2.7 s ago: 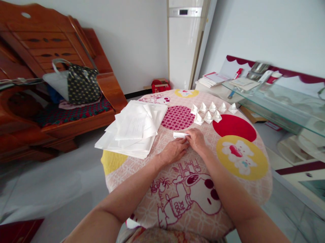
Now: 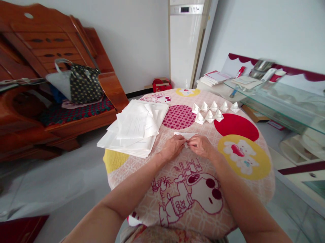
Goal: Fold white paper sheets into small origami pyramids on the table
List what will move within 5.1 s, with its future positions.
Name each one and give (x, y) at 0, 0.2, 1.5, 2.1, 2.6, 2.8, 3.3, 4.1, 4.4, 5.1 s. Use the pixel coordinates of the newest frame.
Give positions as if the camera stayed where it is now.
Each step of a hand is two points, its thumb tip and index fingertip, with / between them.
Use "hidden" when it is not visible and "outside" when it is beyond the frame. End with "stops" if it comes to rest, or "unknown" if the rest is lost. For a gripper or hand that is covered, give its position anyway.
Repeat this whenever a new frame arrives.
small folded white paper: (186, 136) (186, 138) (187, 138) (188, 139) (186, 140) (185, 140) (183, 138) (188, 143) (188, 144) (189, 135)
left hand: (184, 145)/(186, 145) (183, 145)/(186, 142) (184, 146)/(186, 143) (184, 145)/(186, 142) (182, 137)/(180, 135) (181, 136)/(180, 135) (171, 135)/(175, 133) (181, 139)/(181, 139) (181, 139)/(182, 138) (178, 135)/(185, 134)

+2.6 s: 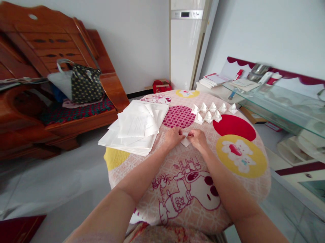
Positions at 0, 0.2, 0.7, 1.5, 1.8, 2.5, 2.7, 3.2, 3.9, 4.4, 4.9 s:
left hand: (181, 136)/(180, 135) (180, 136)/(180, 135) (170, 135)/(175, 132) (180, 138)/(180, 138) (181, 138)/(182, 137) (177, 134)/(185, 133) (178, 136)/(183, 138) (175, 143)/(178, 144) (176, 139)/(175, 141) stops
right hand: (189, 137)/(187, 138) (189, 137)/(187, 138) (189, 138)/(187, 138) (194, 138)/(192, 130) (194, 141)/(194, 142) (195, 135)/(193, 137) (195, 138)/(191, 141) (191, 144)/(191, 149) (191, 140)/(190, 143) stops

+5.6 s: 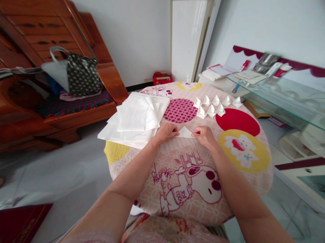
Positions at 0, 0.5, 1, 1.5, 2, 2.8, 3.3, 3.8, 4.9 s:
left hand: (177, 133)/(176, 135) (176, 134)/(176, 134) (178, 136)/(187, 138) (179, 136)/(188, 138) (178, 136)/(188, 139) (177, 136)/(186, 139) (169, 135)/(176, 134) (182, 136)/(186, 127) (180, 132)/(181, 129)
right hand: (192, 135)/(194, 137) (193, 135)/(194, 137) (193, 135)/(193, 137) (196, 132)/(195, 133) (191, 136)/(189, 136) (196, 132)/(193, 134) (186, 136)/(185, 136) stops

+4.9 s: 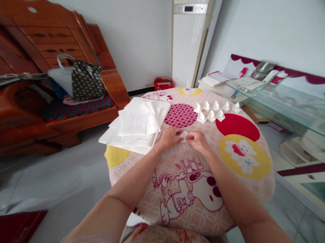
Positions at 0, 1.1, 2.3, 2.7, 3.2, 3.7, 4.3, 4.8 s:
small folded white paper: (184, 136) (187, 126) (192, 135) (189, 135) (185, 130) (190, 136) (191, 138) (191, 139)
left hand: (180, 137)/(182, 134) (187, 128)/(183, 133) (190, 132)/(187, 135) (187, 131)/(182, 130) (183, 127)/(181, 131) (190, 132)/(187, 137) (195, 143)/(190, 139) (192, 137)/(188, 137)
right hand: (188, 141)/(187, 142) (191, 134)/(192, 140) (194, 129)/(192, 135) (194, 129)/(193, 137) (190, 133)/(192, 141) (195, 132)/(193, 131) (196, 135)/(195, 137) (193, 134)/(195, 139)

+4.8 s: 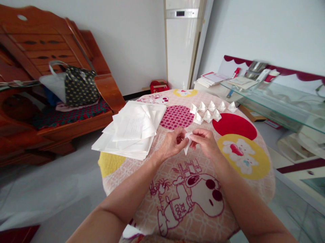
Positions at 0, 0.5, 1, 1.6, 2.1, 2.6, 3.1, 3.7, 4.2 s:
small folded white paper: (187, 142) (188, 144) (189, 144) (189, 144) (189, 144) (189, 146) (193, 133) (186, 132) (187, 140)
left hand: (188, 140)/(184, 140) (188, 140)/(184, 143) (189, 137)/(187, 139) (188, 137)/(186, 140) (189, 136)/(186, 141) (192, 137)/(186, 142) (183, 137)/(186, 138) (183, 133)/(180, 135) (188, 140)/(186, 137)
right hand: (189, 137)/(192, 141) (190, 138)/(192, 142) (190, 139)/(193, 142) (189, 139)/(194, 143) (192, 134)/(193, 141) (192, 136)/(194, 142) (203, 125)/(204, 131) (199, 133)/(195, 131) (191, 136)/(190, 136)

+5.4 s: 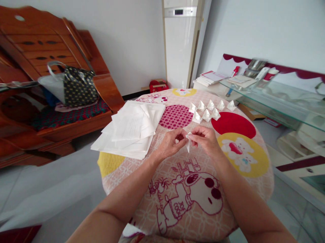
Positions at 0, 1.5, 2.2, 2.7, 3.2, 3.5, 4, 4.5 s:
left hand: (188, 139)/(187, 140) (187, 136)/(185, 134) (188, 136)/(186, 137) (188, 134)/(183, 141) (184, 130)/(178, 138) (184, 130)/(179, 138) (182, 129)/(177, 137) (180, 128)/(176, 137)
right hand: (188, 136)/(192, 137) (191, 139)/(189, 139) (192, 133)/(193, 139) (190, 135)/(191, 140) (187, 140)/(189, 142) (188, 145)/(185, 142) (189, 146)/(185, 144) (188, 144)/(186, 142)

